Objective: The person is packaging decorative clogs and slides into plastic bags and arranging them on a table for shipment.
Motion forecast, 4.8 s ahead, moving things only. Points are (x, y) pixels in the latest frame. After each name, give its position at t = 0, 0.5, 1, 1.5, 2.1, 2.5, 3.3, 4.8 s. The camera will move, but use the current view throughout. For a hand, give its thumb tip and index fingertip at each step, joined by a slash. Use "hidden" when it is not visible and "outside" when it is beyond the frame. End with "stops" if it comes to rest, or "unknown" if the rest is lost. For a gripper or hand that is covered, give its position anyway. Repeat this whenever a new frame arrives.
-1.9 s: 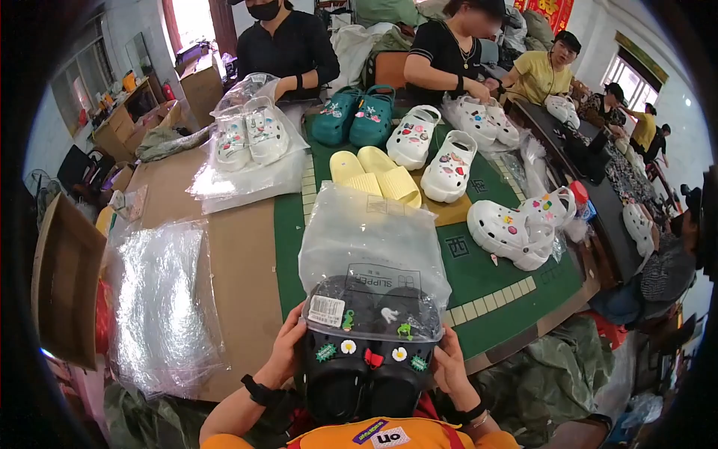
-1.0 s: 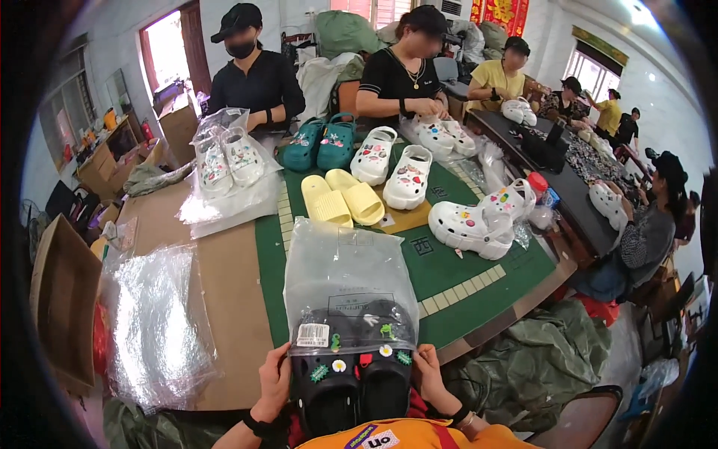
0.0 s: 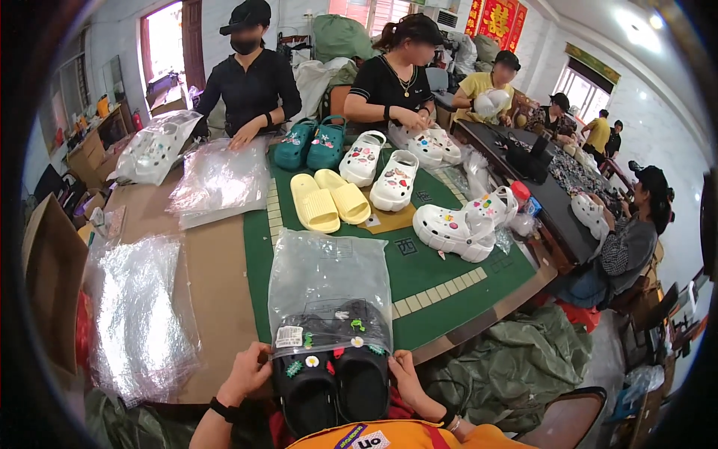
pair of black clogs with charms: (332, 363) (331, 361) (352, 371) (350, 369) (348, 365) (348, 365) (345, 366) (341, 367)
clear zip bag with slipper lettering: (331, 294) (332, 293) (350, 287) (337, 296) (347, 303) (343, 305) (340, 309) (334, 317)
left hand: (271, 361)/(268, 349) (267, 355)/(267, 346) (288, 348)/(292, 345) (290, 347)/(288, 345) (286, 356)/(283, 352) (286, 363)/(285, 359) (296, 369)/(290, 369) (276, 389)/(278, 380)
right hand: (390, 358)/(391, 357) (388, 358)/(390, 356) (405, 370)/(398, 366) (412, 357)/(410, 359) (413, 354)/(415, 354) (416, 363)/(418, 363) (415, 363)/(413, 365) (405, 386)/(407, 381)

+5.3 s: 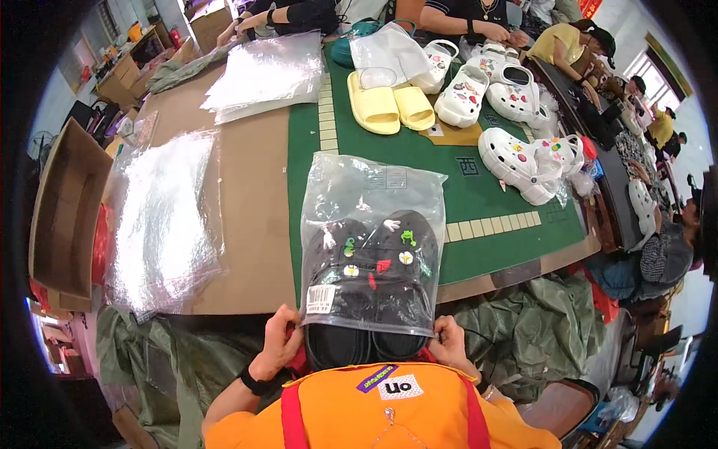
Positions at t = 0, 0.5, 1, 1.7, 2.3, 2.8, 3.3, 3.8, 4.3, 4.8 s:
pair of black clogs with charms: (370, 285) (368, 284) (392, 97) (381, 104) (327, 197) (323, 208) (325, 208) (331, 197) (330, 195) (340, 206)
clear zip bag with slipper lettering: (374, 245) (366, 254) (397, 136) (384, 88) (328, 208) (326, 215) (327, 214) (330, 209) (330, 201) (338, 211)
left hand: (299, 325)/(297, 322) (267, 312)/(263, 311) (225, 64)/(224, 61) (263, 15)/(261, 18) (234, 214)/(237, 211) (244, 224)/(247, 219) (241, 222)/(241, 219) (295, 258)/(300, 262) (307, 255)/(331, 259) (295, 240)/(306, 241)
right hand: (429, 337)/(436, 329) (460, 318)/(472, 313) (548, 101)/(549, 99) (508, 46)/(500, 39) (405, 263)/(400, 260) (374, 286)/(374, 295) (384, 287)/(385, 298) (376, 297)/(378, 304) (357, 300)/(365, 300) (332, 314)/(336, 310)

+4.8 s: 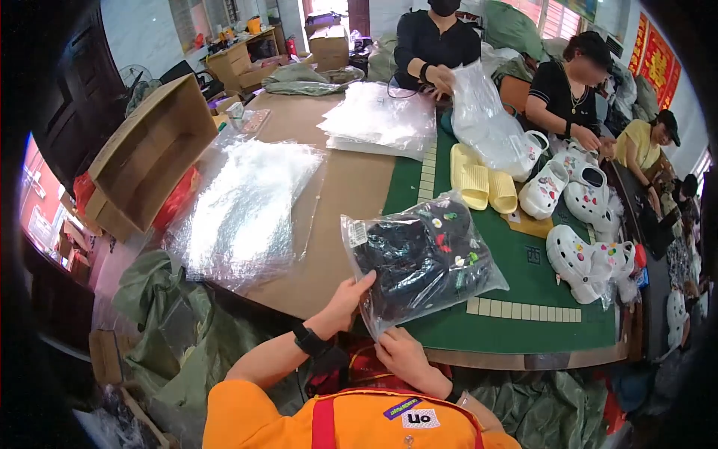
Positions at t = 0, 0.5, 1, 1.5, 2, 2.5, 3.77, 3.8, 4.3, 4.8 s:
pair of black clogs with charms: (422, 258) (422, 257) (416, 238) (322, 109) (298, 95) (307, 116) hidden hidden hidden hidden
clear zip bag with slipper lettering: (418, 262) (419, 263) (414, 243) (315, 113) (295, 96) (305, 117) hidden hidden hidden hidden
clear zip bag with sole outlines: (489, 121) (489, 121) (489, 121) (489, 121) (489, 121) (489, 121) (416, 296) (420, 297) (447, 277) (454, 289)
left hand: (373, 273)/(380, 278) (367, 270)/(373, 269) (356, 226)/(365, 228) (279, 111)/(288, 113) (299, 112)/(293, 111) (306, 129)/(309, 131) (381, 226)/(379, 215) (383, 222)/(381, 212) (381, 228)/(375, 229) (392, 253)/(396, 242)
right hand: (380, 346)/(385, 345) (380, 347)/(387, 347) (450, 342)/(453, 342) (466, 335)/(474, 329) (467, 341)/(475, 332) (467, 353)/(475, 342) (475, 348)/(484, 329) (484, 346)/(492, 329) (501, 331)/(511, 320) (427, 377)/(429, 352)

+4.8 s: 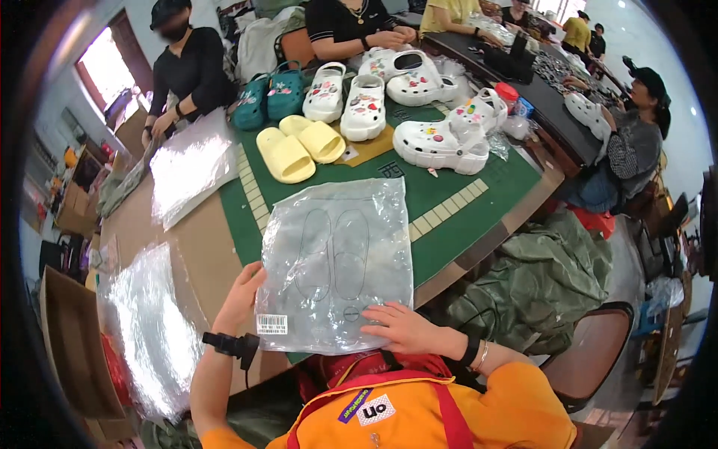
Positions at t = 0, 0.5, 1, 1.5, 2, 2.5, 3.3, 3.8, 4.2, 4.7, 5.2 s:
clear zip bag with sole outlines: (337, 264) (322, 249) (320, 257) stops
white clog with rainbow and flower charms: (477, 114) (477, 114) (477, 114) (472, 116) (443, 109) (443, 118) (451, 177) (364, 180) (236, 261) (228, 283) (228, 283)
white clog with pink round and yellow charms: (440, 147) (440, 147) (440, 147) (440, 147) (440, 147) (440, 150) (412, 196) (298, 153) (191, 263) (191, 281) (191, 280)
small translucent plastic bag: (469, 146) (469, 146) (469, 146) (469, 146) (469, 146) (465, 142) (435, 202) (329, 170) (191, 274) (190, 293) (191, 294)
left hand: (265, 277)/(264, 264) (253, 276)/(252, 257) (244, 287)/(237, 272) (237, 304)/(242, 300) (243, 305)/(245, 301) (242, 301)/(247, 298) (301, 226)/(303, 209) (276, 227)/(249, 184) (176, 306)/(174, 290) (202, 307)/(187, 289) (221, 306)/(182, 285)
right hand: (387, 346)/(365, 328) (461, 250)/(452, 222) (501, 133)/(504, 120) (492, 117)/(495, 111) (463, 111)/(465, 111) (469, 141)/(465, 126) (443, 196)/(444, 184) (346, 165)/(335, 174) (206, 270)/(215, 277) (289, 191)/(286, 180) (397, 322)/(368, 305)

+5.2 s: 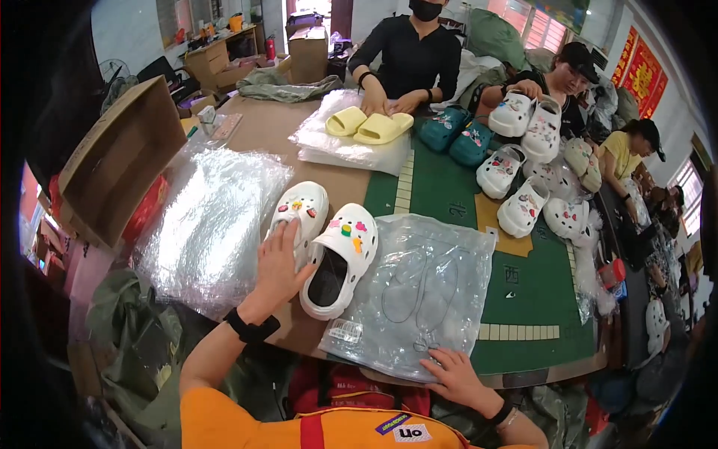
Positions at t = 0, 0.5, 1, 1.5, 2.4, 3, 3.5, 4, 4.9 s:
clear zip bag with sole outlines: (417, 296) (417, 296) (417, 296) (414, 299) (480, 298) (476, 273) (465, 279) (458, 276) (455, 276)
white clog with rainbow and flower charms: (339, 259) (339, 259) (339, 259) (333, 262) (341, 278) (339, 289) stops
white clog with pink round and yellow charms: (296, 222) (299, 229) (297, 218) (290, 225) (318, 224) (314, 240) (313, 238) (305, 249) (312, 244)
small translucent plastic bag: (291, 235) (292, 237) hidden hidden hidden (292, 249) (289, 246) (280, 251) hidden
left hand: (308, 267)/(292, 223) (293, 288)/(278, 260) (317, 243)/(294, 207) (309, 251)/(286, 234) (315, 252)/(317, 237) (292, 292)/(292, 256) (282, 272)/(277, 241) (259, 262)/(263, 250) (321, 275)/(304, 255)
right hand: (429, 388)/(424, 361) (437, 382)/(435, 365) (445, 374)/(442, 366) (441, 383)/(432, 374) (526, 355)/(531, 336) (520, 336)/(520, 323) (486, 351)/(509, 325) (484, 345)/(499, 320) (478, 340)/(482, 323)

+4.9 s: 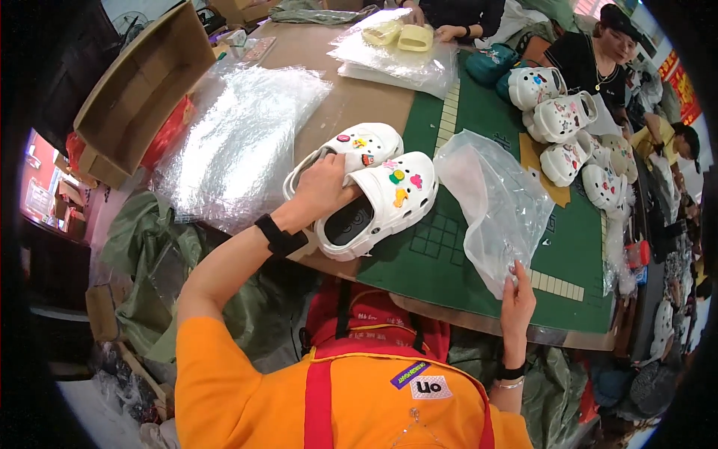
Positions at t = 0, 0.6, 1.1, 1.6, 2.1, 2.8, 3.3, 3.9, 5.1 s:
clear zip bag with sole outlines: (496, 208) (562, 215) (518, 191) (479, 179) (463, 171) (452, 144) (459, 141) (604, 156) (541, 188)
white clog with rainbow and flower charms: (379, 204) (388, 201) (394, 201) (392, 210) (392, 210) (392, 210) (392, 210) (392, 210) (389, 203)
white clog with pink round and yellow charms: (348, 156) (356, 153) (360, 157) (336, 169) (333, 171) (330, 170) (343, 174) (343, 174) (341, 167)
small translucent plastic bag: hidden hidden hidden (306, 174) (303, 171) (318, 167) (309, 89) (489, 207) (466, 267)
left hand: (356, 188)/(339, 167) (359, 182)/(354, 159) (336, 169)/(338, 162) (313, 153)/(322, 148) (318, 147)/(327, 139) (299, 148)/(306, 145) (253, 75)/(259, 59) (468, 257)/(490, 240) (345, 200)/(336, 193)
right hand: (511, 281)/(518, 263) (583, 296)/(597, 278) (504, 233)/(503, 203) (416, 208)/(407, 176) (418, 182)/(413, 157) (383, 168)/(372, 157) (408, 158)/(397, 143) (606, 219)/(619, 198) (502, 232)/(502, 214)

